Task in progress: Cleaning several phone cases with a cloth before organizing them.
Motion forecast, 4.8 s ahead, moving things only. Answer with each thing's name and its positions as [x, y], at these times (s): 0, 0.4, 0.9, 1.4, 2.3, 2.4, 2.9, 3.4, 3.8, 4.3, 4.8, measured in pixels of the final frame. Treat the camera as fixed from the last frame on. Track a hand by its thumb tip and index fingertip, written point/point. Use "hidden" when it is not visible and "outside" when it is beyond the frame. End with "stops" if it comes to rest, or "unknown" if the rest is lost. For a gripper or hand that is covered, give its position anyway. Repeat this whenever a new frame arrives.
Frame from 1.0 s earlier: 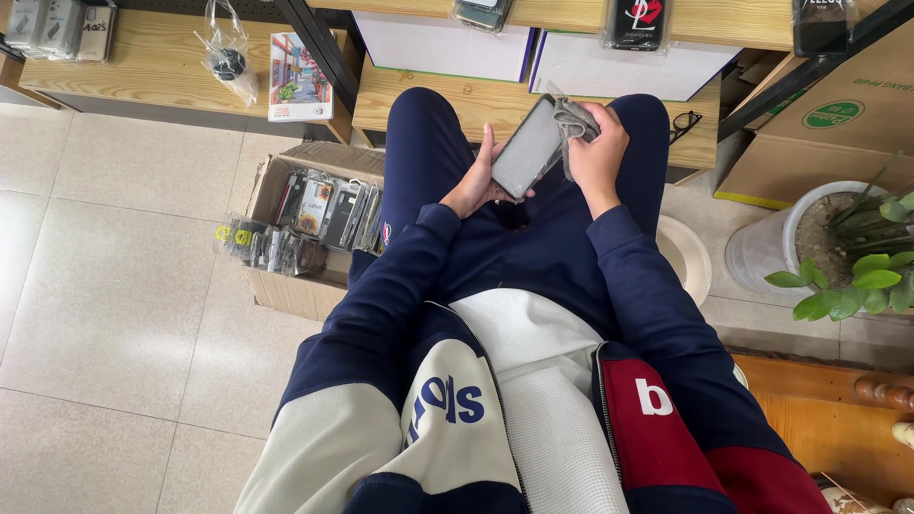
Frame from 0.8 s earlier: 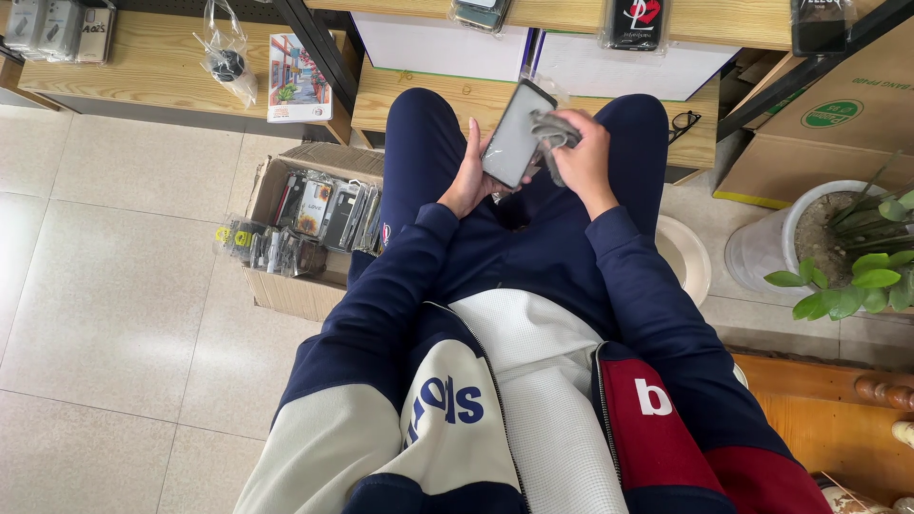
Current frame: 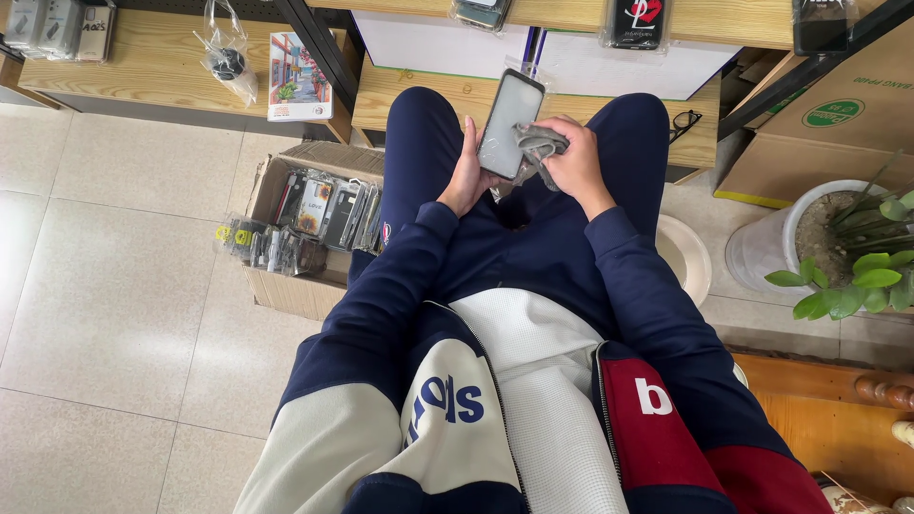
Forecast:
plastic-wrapped dark phone case with yellow swoosh: [511, 124] [517, 130] [519, 132] [531, 146] [531, 156] [529, 159] [530, 151] [525, 144] [527, 148] [521, 136] [519, 130]
gray cleaning cloth: [540, 146] [555, 131] [558, 132] [578, 121] [525, 153] [537, 141] [524, 154] [532, 150] [554, 134] stops
left hand: [469, 113]/[501, 119] [474, 115]/[506, 122] [473, 114]/[499, 120] [498, 124]/[522, 136] [489, 125]/[519, 145] [492, 124]/[522, 143] [485, 123]/[516, 145] [480, 121]/[516, 134] [490, 122]/[522, 137] [509, 130]/[508, 128] [504, 126]/[505, 121]
right hand: [532, 151]/[530, 128] [545, 139]/[549, 115] [534, 147]/[535, 123] [568, 122]/[576, 100] [529, 159]/[514, 139] [537, 147]/[525, 125] [524, 163]/[511, 142] [532, 156]/[517, 134] [550, 140]/[546, 117] [553, 142]/[548, 120] [557, 139]/[552, 116]

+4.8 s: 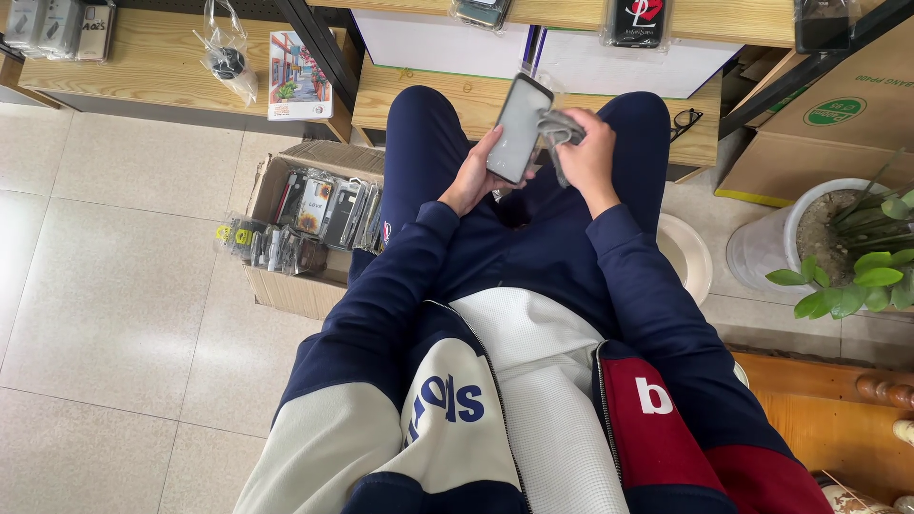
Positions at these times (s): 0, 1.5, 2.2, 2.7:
gray cleaning cloth: [558, 131] [573, 123] [585, 116] [564, 123]
left hand: [505, 124]/[505, 120] [516, 132]/[523, 132] [521, 150]/[518, 134] [528, 147]/[524, 127]
right hand: [558, 138]/[553, 114] [565, 126]/[566, 104] [579, 122]/[589, 96] [563, 127]/[560, 103]

